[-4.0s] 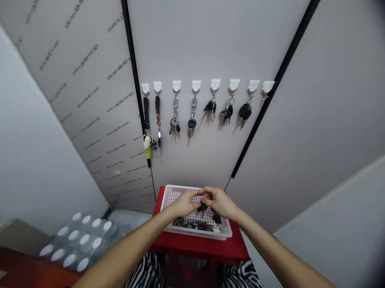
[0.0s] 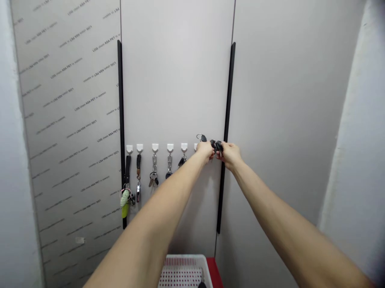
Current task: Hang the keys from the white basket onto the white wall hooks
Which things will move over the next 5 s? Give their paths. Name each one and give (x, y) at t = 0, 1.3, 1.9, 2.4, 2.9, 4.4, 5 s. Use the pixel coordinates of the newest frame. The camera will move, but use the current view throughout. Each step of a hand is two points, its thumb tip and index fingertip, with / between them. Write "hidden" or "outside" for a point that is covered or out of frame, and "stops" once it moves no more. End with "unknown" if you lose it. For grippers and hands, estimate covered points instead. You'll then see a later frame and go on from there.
silver clip keychain with small keys: (154, 174) (154, 174) (158, 167) (159, 168) (153, 139) hidden hidden
silver clip keychain with large black key: (169, 168) (169, 168) (170, 172) (172, 175) (164, 144) hidden hidden
bunch of small black-headed keys: (182, 162) (182, 162) (180, 161) (183, 158) (176, 146) hidden hidden
left hand: (210, 142)/(214, 146) outside/(166, 278) (165, 177)/(160, 174) (170, 170)/(172, 172) (160, 138)/(160, 140) outside/(154, 277) (124, 171)/(128, 174)

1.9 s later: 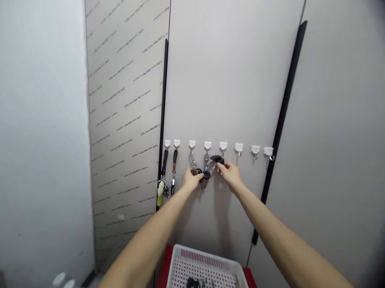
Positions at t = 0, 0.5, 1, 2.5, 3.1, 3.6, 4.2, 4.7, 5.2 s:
black strap keychain with green charms: (161, 183) (161, 183) (161, 183) (161, 183) (162, 180) (171, 213) (188, 255) (184, 273) outside
car fob with brown braided strap: (174, 172) (174, 172) (174, 172) (174, 172) (174, 169) (182, 188) (219, 267) outside outside
silver clip keychain with small keys: (194, 164) (198, 165) (196, 136) hidden hidden hidden hidden hidden hidden
silver clip keychain with large black key: (206, 170) (210, 174) (206, 142) hidden hidden hidden hidden hidden hidden
bunch of small black-headed keys: (218, 161) (223, 158) (218, 145) hidden hidden hidden hidden hidden hidden
left hand: (203, 175)/(197, 171) (212, 169)/(214, 172) (205, 135)/(206, 137) (194, 283)/(193, 270) (164, 164)/(167, 167) (180, 184)/(181, 188) (215, 285)/(212, 279) (222, 282)/(217, 282) (198, 183)/(203, 209)
right hand: (218, 164)/(218, 167) (227, 157)/(229, 158) (221, 143)/(223, 143) (211, 277)/(213, 282) (172, 164)/(172, 163) (181, 188)/(180, 192) outside (224, 244)/(230, 267) (230, 187)/(230, 215)

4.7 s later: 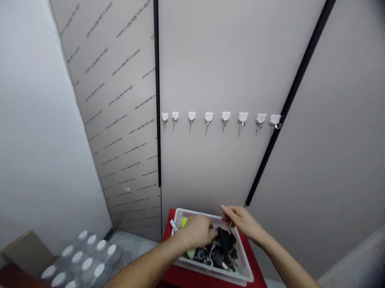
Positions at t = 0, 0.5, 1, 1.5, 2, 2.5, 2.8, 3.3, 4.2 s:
black strap keychain with green charms: (185, 227) (186, 240) (186, 240) (190, 237) (194, 223) (192, 221) (190, 219) (198, 225) (177, 202)
left hand: (219, 232)/(214, 233) (198, 153)/(203, 177) (197, 180)/(199, 197) (193, 227)/(195, 230) (194, 209)/(194, 211) (190, 205)/(190, 207) (187, 203)/(188, 205) (200, 207)/(202, 204) (184, 173)/(187, 179)
right hand: (221, 205)/(225, 222) (232, 155)/(230, 180) (210, 186)/(214, 205) (198, 230)/(198, 235) (201, 228)/(197, 228) (200, 227)/(197, 219) (203, 226)/(200, 230) (209, 199)/(206, 203) (185, 164)/(184, 161)

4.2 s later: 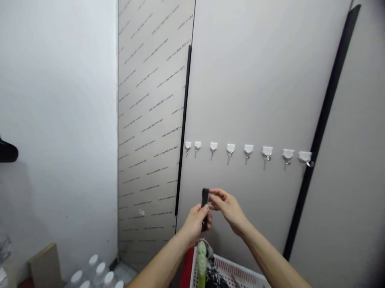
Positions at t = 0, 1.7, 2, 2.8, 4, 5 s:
black strap keychain with green charms: (203, 238) (179, 184) (183, 190) (182, 182) stops
car fob with brown braided strap: hidden hidden hidden hidden (240, 260) (199, 169)
left hand: (210, 206)/(212, 212) (183, 154)/(187, 161) (186, 161)/(188, 167) (208, 268)/(213, 264) (243, 277)/(243, 262) (198, 165)/(200, 166)
right hand: (210, 196)/(208, 192) (188, 152)/(188, 154) (186, 157)/(186, 158) (242, 275)/(235, 273) (239, 246)/(237, 244) (194, 147)/(196, 149)

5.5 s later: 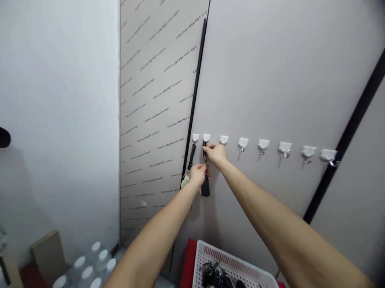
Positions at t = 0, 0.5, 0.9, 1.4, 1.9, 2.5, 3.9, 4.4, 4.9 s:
car fob with brown braided strap: (206, 170) (203, 160) (202, 169) stops
silver clip keychain with small keys: hidden hidden hidden hidden (229, 279) (242, 284) (222, 164) (219, 164) (219, 164)
right hand: (203, 147)/(204, 150) (203, 158)/(204, 156) (224, 223)/(221, 220) outside/(226, 277) (244, 287)/(237, 277) (251, 279)/(251, 272) (222, 153)/(217, 159) (228, 175)/(227, 166) (230, 285)/(228, 286)

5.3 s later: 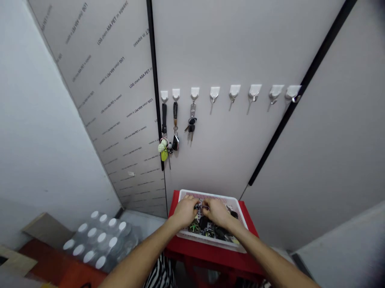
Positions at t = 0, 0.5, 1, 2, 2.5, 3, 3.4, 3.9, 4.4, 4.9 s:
silver clip keychain with large black key: (200, 210) (201, 197) (212, 187) (212, 134) (211, 117) (211, 125) stops
left hand: (196, 210)/(201, 204) (203, 194)/(206, 199) (210, 190)/(212, 189) (218, 135)/(215, 137) (212, 117)/(213, 120) (211, 127)/(209, 124) (199, 173)/(201, 169) (205, 216)/(203, 207) (198, 211)/(200, 207) (195, 207)/(200, 204)
right hand: (205, 208)/(202, 209) (205, 188)/(202, 187) (212, 174)/(209, 176) (213, 128)/(216, 124) (212, 107)/(213, 105) unknown

